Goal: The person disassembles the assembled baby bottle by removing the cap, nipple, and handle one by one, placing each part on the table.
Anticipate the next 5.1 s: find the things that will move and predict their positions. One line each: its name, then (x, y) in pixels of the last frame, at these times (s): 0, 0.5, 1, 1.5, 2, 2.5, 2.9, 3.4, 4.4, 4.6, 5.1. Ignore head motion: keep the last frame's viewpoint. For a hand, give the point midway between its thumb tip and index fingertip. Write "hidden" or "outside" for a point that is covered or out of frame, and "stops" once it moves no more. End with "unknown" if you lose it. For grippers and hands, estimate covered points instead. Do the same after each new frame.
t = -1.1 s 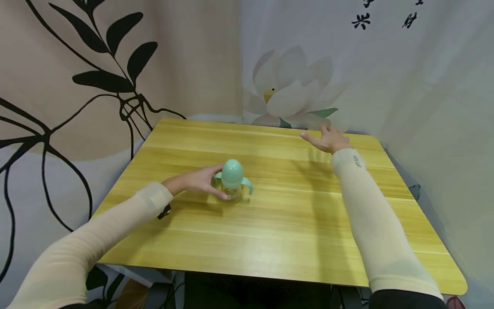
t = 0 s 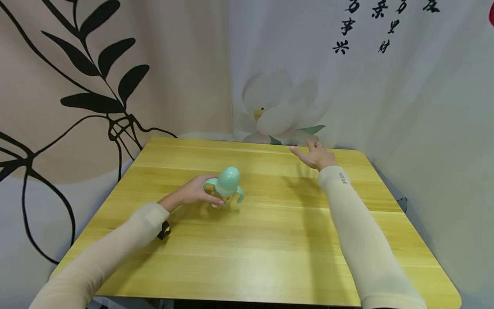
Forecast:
clear baby bottle body: (221, 197) (218, 171) (219, 150) (223, 144) (236, 155) (240, 159) (242, 160) stops
mint green dome cap: (229, 179) (224, 147) (228, 124) (239, 122) (248, 133) (255, 140) (257, 143) (257, 143) (263, 142) (262, 142) (267, 141)
nipple with yellow collar and straw: (226, 189) (222, 158) (225, 135) (234, 132) (244, 141) (249, 149) (251, 151) (252, 151) stops
mint green bottle handle ring: (225, 191) (220, 162) (223, 138) (231, 134) (241, 144) (246, 152) (249, 153) stops
left hand: (221, 191) (216, 166) (218, 145) (225, 137) (236, 147) (244, 162) (246, 163) stops
right hand: (295, 143) (300, 139) (300, 131) (291, 127) (279, 127) (271, 127) (258, 129) (254, 137) (257, 143) (258, 141) (260, 139)

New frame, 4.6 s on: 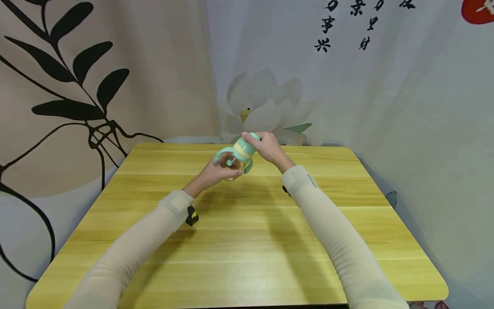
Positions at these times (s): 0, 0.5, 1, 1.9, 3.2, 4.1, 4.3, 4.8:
mint green dome cap: (248, 143) (253, 142) (264, 135) (285, 152) (290, 161) stops
right hand: (243, 143) (246, 140) (260, 136) (282, 151) (290, 158) (284, 150) (274, 138) (251, 124)

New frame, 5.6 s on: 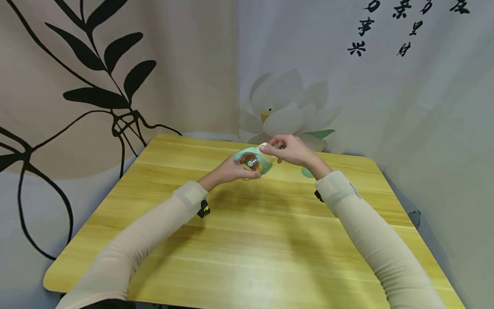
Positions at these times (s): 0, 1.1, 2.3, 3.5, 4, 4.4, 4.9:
clear baby bottle body: (250, 165) (251, 165) (245, 175) (243, 181) (245, 179) stops
nipple with yellow collar and straw: (266, 150) (265, 151) (265, 162) (264, 173) (263, 169) (265, 168) (267, 172)
mint green bottle handle ring: (259, 157) (260, 157) (257, 166) (256, 174) (256, 173) (257, 173) (259, 176)
left hand: (256, 167) (257, 169) (251, 178) (250, 186) (250, 183) (251, 183) (252, 187)
right hand: (260, 150) (260, 152) (258, 164) (258, 178) (258, 171) (258, 150) (259, 157)

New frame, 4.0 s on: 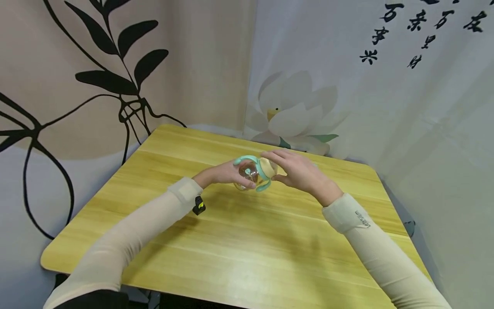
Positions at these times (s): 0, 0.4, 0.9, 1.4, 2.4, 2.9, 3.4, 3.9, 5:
right hand: (263, 168) (264, 148) (265, 155) (264, 165) (261, 171) (263, 168) (266, 149) (267, 159) (261, 170)

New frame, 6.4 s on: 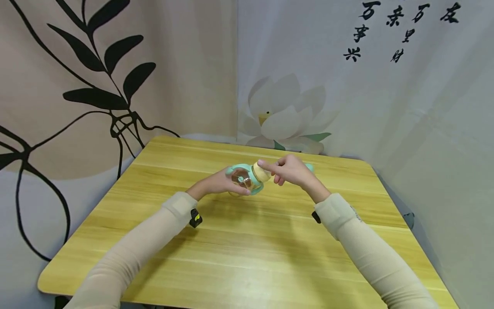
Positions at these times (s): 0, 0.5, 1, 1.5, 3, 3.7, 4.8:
nipple with yellow collar and straw: (262, 171) (260, 170) (261, 169) (259, 168) (287, 128) (297, 160) (283, 163)
mint green bottle handle ring: (252, 175) (251, 174) (250, 174) (249, 174) (247, 174) (246, 172) (239, 173)
left hand: (248, 186) (246, 185) (246, 185) (246, 184) (243, 185) (243, 183) (235, 184)
right hand: (262, 172) (258, 172) (258, 169) (262, 165) (283, 132) (291, 162) (280, 166)

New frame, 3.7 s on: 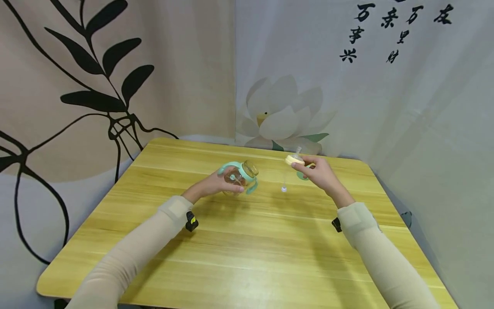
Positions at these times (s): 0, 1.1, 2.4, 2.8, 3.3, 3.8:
clear baby bottle body: (239, 178) (231, 178) (229, 181) (229, 176) (232, 160) (233, 162)
nipple with yellow collar and straw: (295, 160) (282, 164) (275, 162) stops
mint green bottle handle ring: (244, 173) (237, 174) (235, 178) (235, 171) (237, 152) (237, 154)
left hand: (241, 184) (233, 185) (232, 188) (233, 180) (236, 161) (237, 162)
right hand: (289, 162) (278, 167) (281, 163) (275, 154) (246, 165) (243, 166)

